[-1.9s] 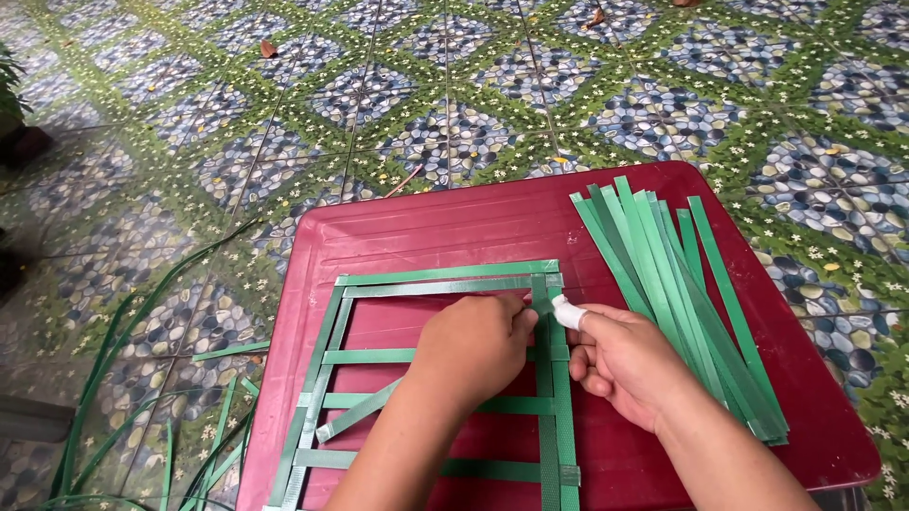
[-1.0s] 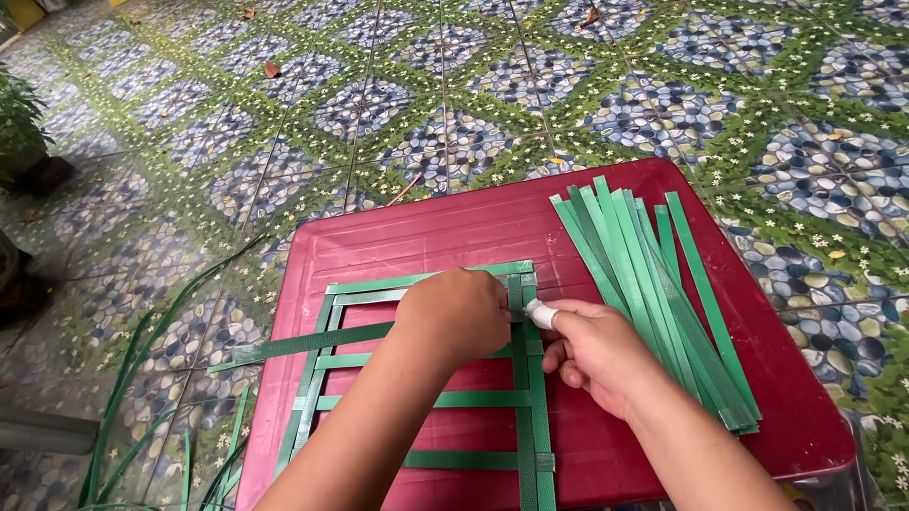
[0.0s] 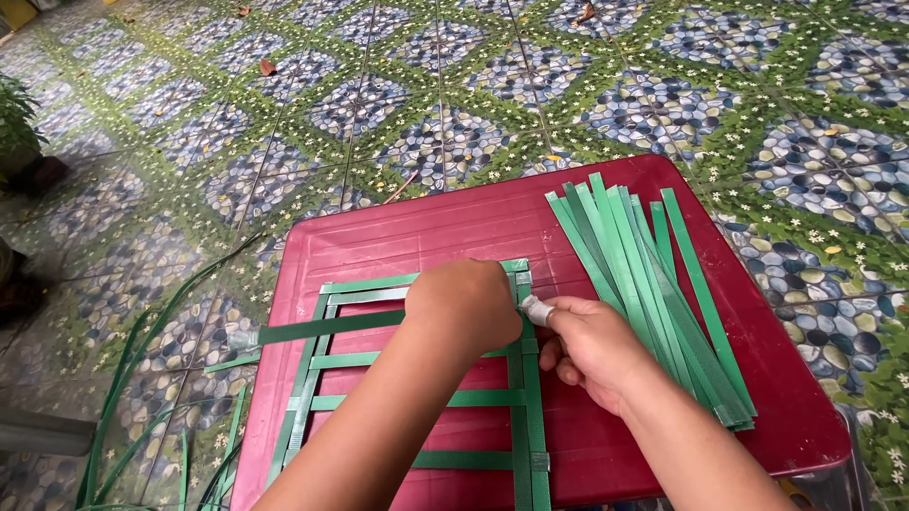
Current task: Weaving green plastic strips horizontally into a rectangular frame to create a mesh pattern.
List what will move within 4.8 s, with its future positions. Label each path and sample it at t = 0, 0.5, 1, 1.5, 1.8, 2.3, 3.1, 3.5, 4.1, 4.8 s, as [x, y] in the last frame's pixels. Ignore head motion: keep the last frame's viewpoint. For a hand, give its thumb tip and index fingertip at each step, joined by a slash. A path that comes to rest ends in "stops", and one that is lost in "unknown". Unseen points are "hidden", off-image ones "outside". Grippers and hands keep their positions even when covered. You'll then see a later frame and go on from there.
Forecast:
green woven strip frame: [409, 399] [382, 409] [383, 408] [397, 395] [397, 395] [397, 395] [406, 395] stops
dark green plastic strip: [381, 319] [400, 267] [388, 366] [389, 363] [389, 361] [390, 358] [395, 341] [399, 344] [398, 332] [372, 317]
left hand: [494, 313]/[489, 319] [505, 317]/[502, 300] [479, 326]/[464, 329] [484, 312]/[469, 314] [481, 307]/[473, 308] [482, 308]/[477, 310] [491, 308]/[489, 309] [489, 311]/[494, 312] [496, 316]/[497, 323] [485, 311]/[488, 311]
right hand: [545, 315]/[528, 306] [538, 308]/[522, 318] [531, 315]/[518, 314] [530, 333]/[515, 325] [529, 341]/[513, 338] [527, 345]/[514, 344] [534, 328]/[515, 320] stops

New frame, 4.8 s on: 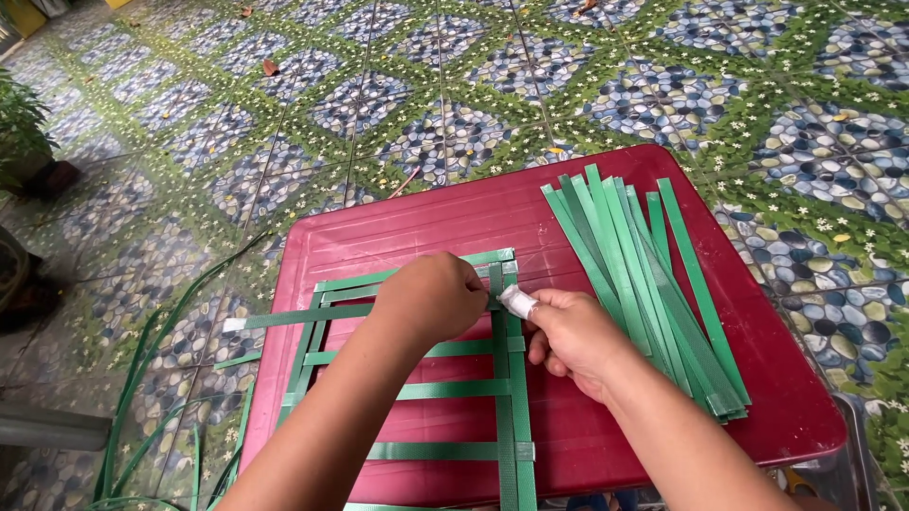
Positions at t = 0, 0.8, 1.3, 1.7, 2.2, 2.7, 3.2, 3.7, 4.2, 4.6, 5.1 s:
green woven strip frame: [409, 389] [406, 390] [400, 393] [396, 398] [413, 391] [412, 388] [413, 393] [424, 387] [446, 381] [439, 379] [448, 381]
dark green plastic strip: [369, 309] [371, 310] [366, 285] [381, 267] [384, 315] [402, 325] [415, 324] [422, 319] [445, 311] [457, 301] [462, 301]
left hand: [480, 302]/[484, 303] [475, 307]/[479, 310] [482, 294]/[488, 295] [508, 300]/[509, 297] [491, 314]/[494, 274] [467, 326]/[466, 309] [492, 327]/[489, 305] [288, 331]/[292, 313] [301, 328]/[315, 316] [293, 323]/[308, 311] [297, 321]/[309, 311]
right hand: [530, 312]/[513, 309] [519, 309]/[508, 313] [526, 314]/[512, 322] [532, 320]/[519, 337] [526, 309]/[515, 301] [535, 313]/[517, 305] [536, 317]/[522, 306] [528, 311]/[516, 310] [556, 300]/[543, 292] [560, 291]/[558, 283] [570, 292]/[565, 281]

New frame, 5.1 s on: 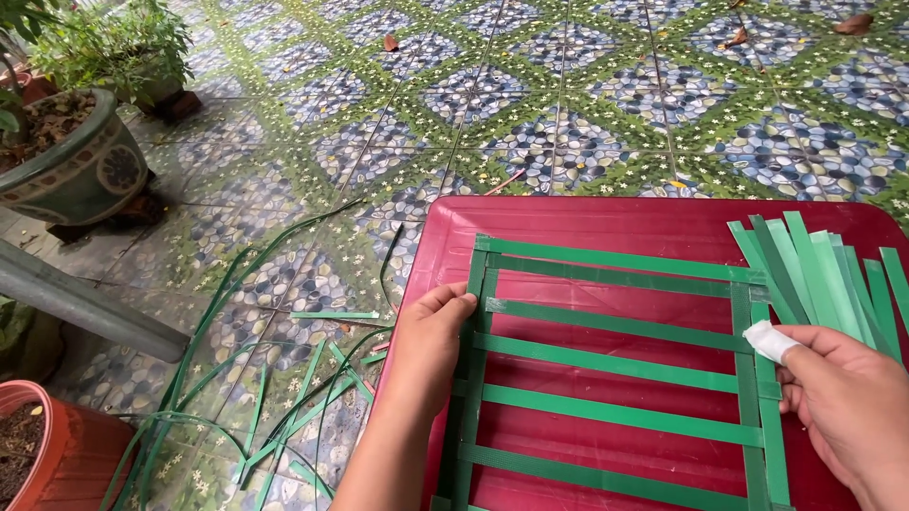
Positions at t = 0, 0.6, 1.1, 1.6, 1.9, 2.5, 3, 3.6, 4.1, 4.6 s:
dark green plastic strip: [615, 322] [616, 341] [620, 340] stops
left hand: [471, 299]/[483, 292] [487, 307]/[494, 304] [509, 315]/[504, 303] [482, 295]/[497, 301] stops
right hand: [772, 348]/[762, 333] [737, 353]/[769, 335] [734, 346]/[789, 333] [737, 347]/[770, 330] [727, 344]/[730, 334] [720, 344]/[725, 331] [719, 344]/[734, 336] [723, 346]/[769, 332] [718, 344]/[720, 337] [718, 343]/[752, 334]

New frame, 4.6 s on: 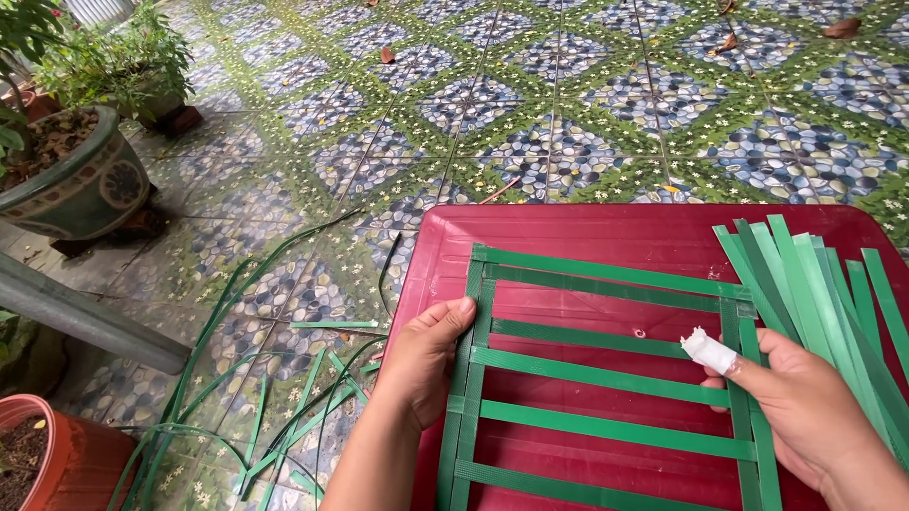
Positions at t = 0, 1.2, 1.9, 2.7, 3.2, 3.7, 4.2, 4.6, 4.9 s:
green woven strip frame: [608, 423] [586, 419] [583, 414] [581, 416] [581, 418] [584, 418] [580, 415] [577, 408] [575, 403]
dark green plastic strip: [611, 341] [585, 341] [583, 340] [582, 340] [581, 344] [582, 344] [580, 339] [576, 328] [574, 321]
left hand: [472, 303]/[485, 305] [466, 308]/[476, 298] [463, 307]/[472, 295] [461, 308]/[473, 299] [464, 308]/[478, 304] [465, 309]/[477, 300] [462, 309]/[475, 298] [454, 306]/[469, 301] [455, 309]/[465, 330]
right hand: [703, 345]/[737, 335] [525, 332]/[504, 335] [520, 333]/[499, 338] [523, 331]/[498, 339] [519, 334]/[497, 345] [516, 333]/[492, 342] [516, 325]/[491, 321] [553, 330]/[533, 326] [542, 323]/[521, 322]

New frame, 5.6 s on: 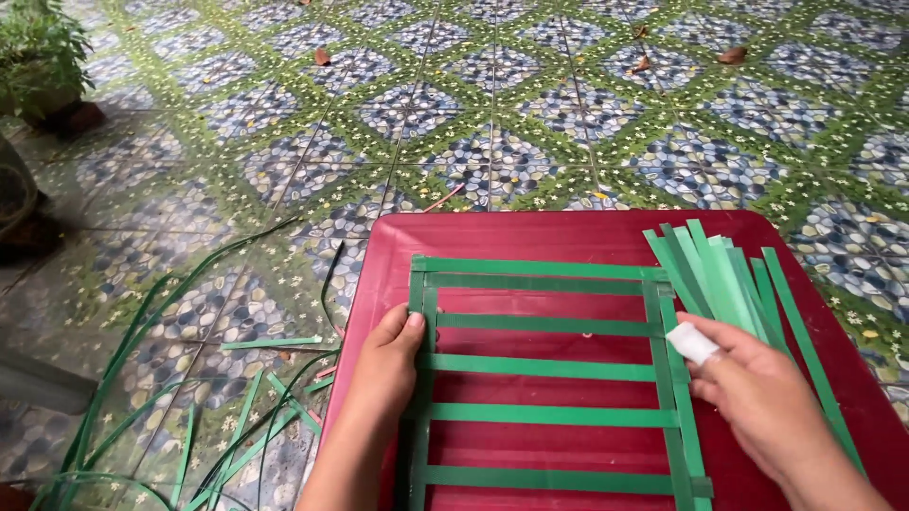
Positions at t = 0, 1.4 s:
green woven strip frame: [547, 406] [602, 347]
dark green plastic strip: [547, 325] [607, 261]
left hand: [417, 317]/[439, 312] [451, 328]/[464, 326]
right hand: [701, 357]/[680, 316] [746, 289]/[767, 255]

